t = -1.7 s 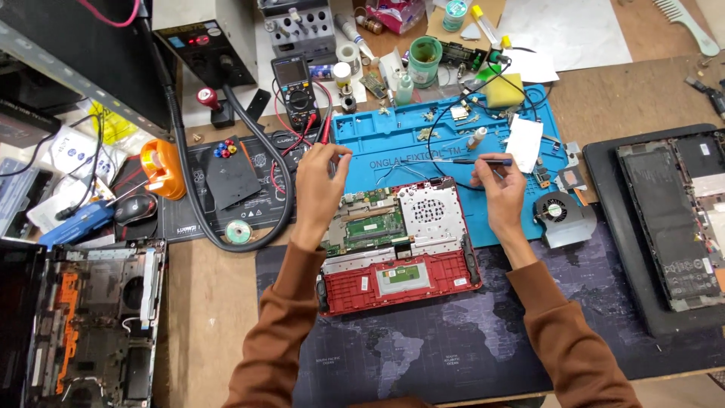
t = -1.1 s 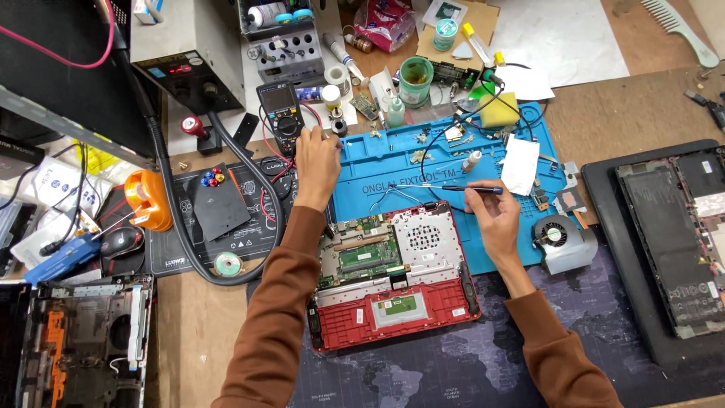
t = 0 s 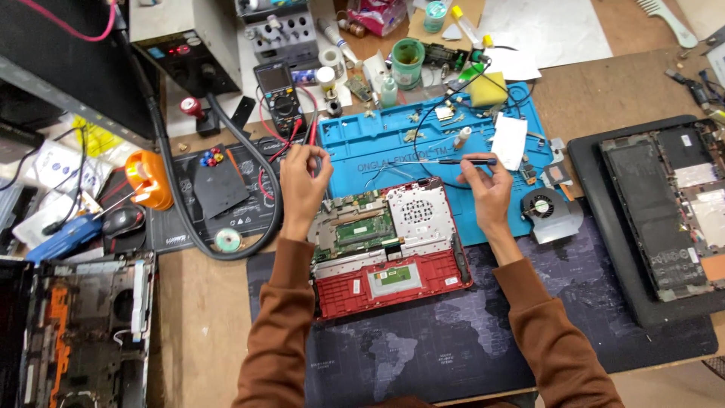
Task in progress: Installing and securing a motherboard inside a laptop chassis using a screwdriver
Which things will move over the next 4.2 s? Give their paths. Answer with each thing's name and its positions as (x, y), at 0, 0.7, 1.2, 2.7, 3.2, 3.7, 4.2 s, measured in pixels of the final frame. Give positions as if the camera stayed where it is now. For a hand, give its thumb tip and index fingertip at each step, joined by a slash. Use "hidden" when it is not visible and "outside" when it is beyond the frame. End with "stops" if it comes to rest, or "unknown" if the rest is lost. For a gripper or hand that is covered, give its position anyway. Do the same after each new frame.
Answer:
black and blue precision screwdriver: (453, 162) (401, 199) (353, 228) (308, 224) (313, 221) (311, 217) (321, 216)
left hand: (327, 161)/(325, 163) (294, 235)/(297, 232) (287, 246)/(292, 242) (326, 249)/(326, 235) stops
right hand: (464, 163)/(464, 158) (413, 201)/(421, 191) (360, 231)/(365, 219) (322, 222)/(314, 207) (321, 224)/(323, 207) (317, 218)/(315, 203) (322, 219)/(326, 202)

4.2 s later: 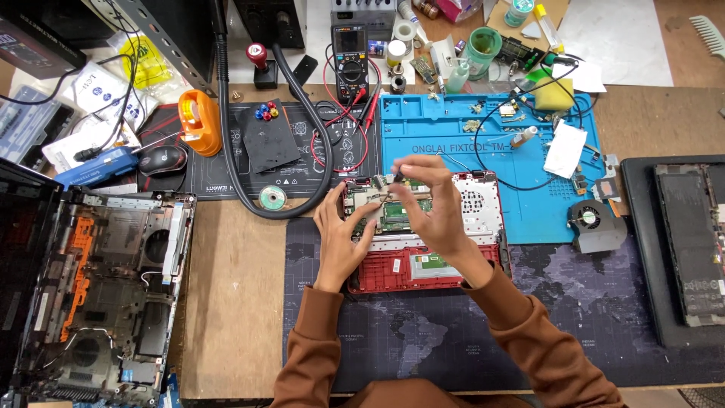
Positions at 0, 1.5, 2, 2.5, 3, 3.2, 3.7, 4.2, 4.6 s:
black and blue precision screwdriver: (397, 181) (510, 153) (510, 153) (510, 153) (509, 158) (503, 166) (490, 188) (477, 192) (484, 187)
left hand: (374, 222)/(377, 207) (391, 121)/(390, 115) (387, 105)/(388, 104) (391, 104)/(390, 100) (385, 161)/(390, 156) (377, 192)/(380, 190) (380, 208)/(371, 207) (383, 211)/(372, 206) (394, 207)/(384, 202)
right hand: (394, 186)/(407, 168) (506, 155)/(503, 144) (508, 154)/(504, 143) (506, 154)/(504, 144) (504, 159)/(502, 149) (501, 166)/(497, 157) (497, 189)/(508, 176) (483, 194)/(496, 181) (491, 187)/(510, 174)

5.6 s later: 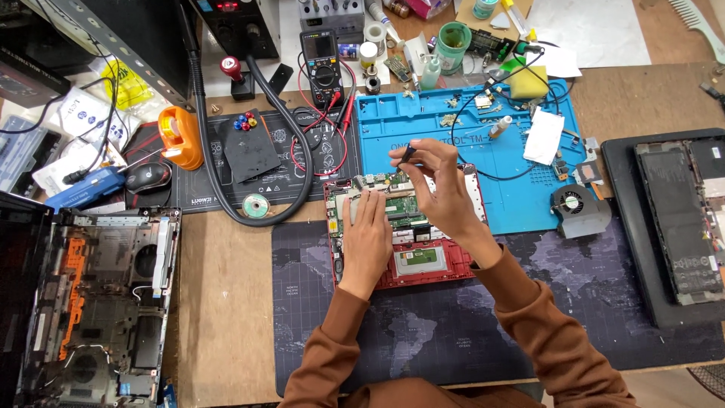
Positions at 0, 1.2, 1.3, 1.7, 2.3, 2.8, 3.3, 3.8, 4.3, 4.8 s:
black and blue precision screwdriver: (402, 162) (402, 164) (400, 165) (400, 168) (464, 147) (490, 181) (498, 199) stops
left hand: (386, 218)/(385, 196) (388, 218)/(386, 198) (389, 219)/(386, 197) (389, 219)/(385, 198) (397, 220)/(388, 198) (407, 220)/(389, 198) (405, 218)/(392, 193) (406, 220)/(394, 193) (365, 209)/(367, 192) (403, 208)/(403, 194)
right hand: (404, 165)/(413, 140) (405, 160)/(416, 140) (407, 159)/(415, 141) (397, 166)/(410, 151) (455, 146)/(469, 123) (485, 177)/(485, 159) (443, 199)/(416, 185) (437, 200)/(413, 187) (443, 207)/(414, 189) (438, 208)/(416, 189)

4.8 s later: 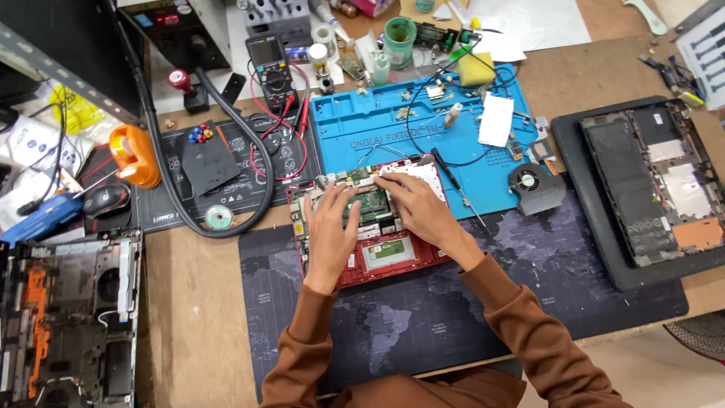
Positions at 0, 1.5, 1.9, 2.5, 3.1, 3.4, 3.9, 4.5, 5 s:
left hand: (359, 201)/(359, 188) (410, 177)/(405, 163) (402, 175)/(405, 163) (403, 178)/(410, 169) (366, 181)/(370, 174) stops
right hand: (398, 198)/(374, 181) (462, 95)/(464, 96) (461, 92)/(464, 97) (448, 157)/(446, 157) (416, 173)/(414, 170) (423, 161)/(417, 157) (411, 169)/(408, 168) (459, 155)/(450, 149) (410, 198)/(403, 192)

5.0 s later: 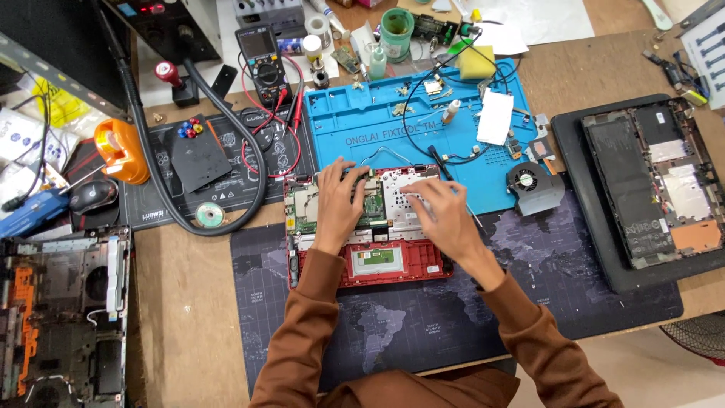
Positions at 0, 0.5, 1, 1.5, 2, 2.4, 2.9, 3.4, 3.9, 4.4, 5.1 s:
left hand: (362, 182)/(367, 172) (302, 221)/(314, 211) (282, 236)/(290, 232) (287, 241)/(297, 239) (287, 245)/(301, 240) (285, 248)/(300, 238) (286, 237)/(295, 227) (299, 231)/(299, 230) stops
right hand: (409, 199)/(402, 192) (387, 235)/(379, 225) (385, 236)/(379, 227) (317, 247)/(306, 237) stops

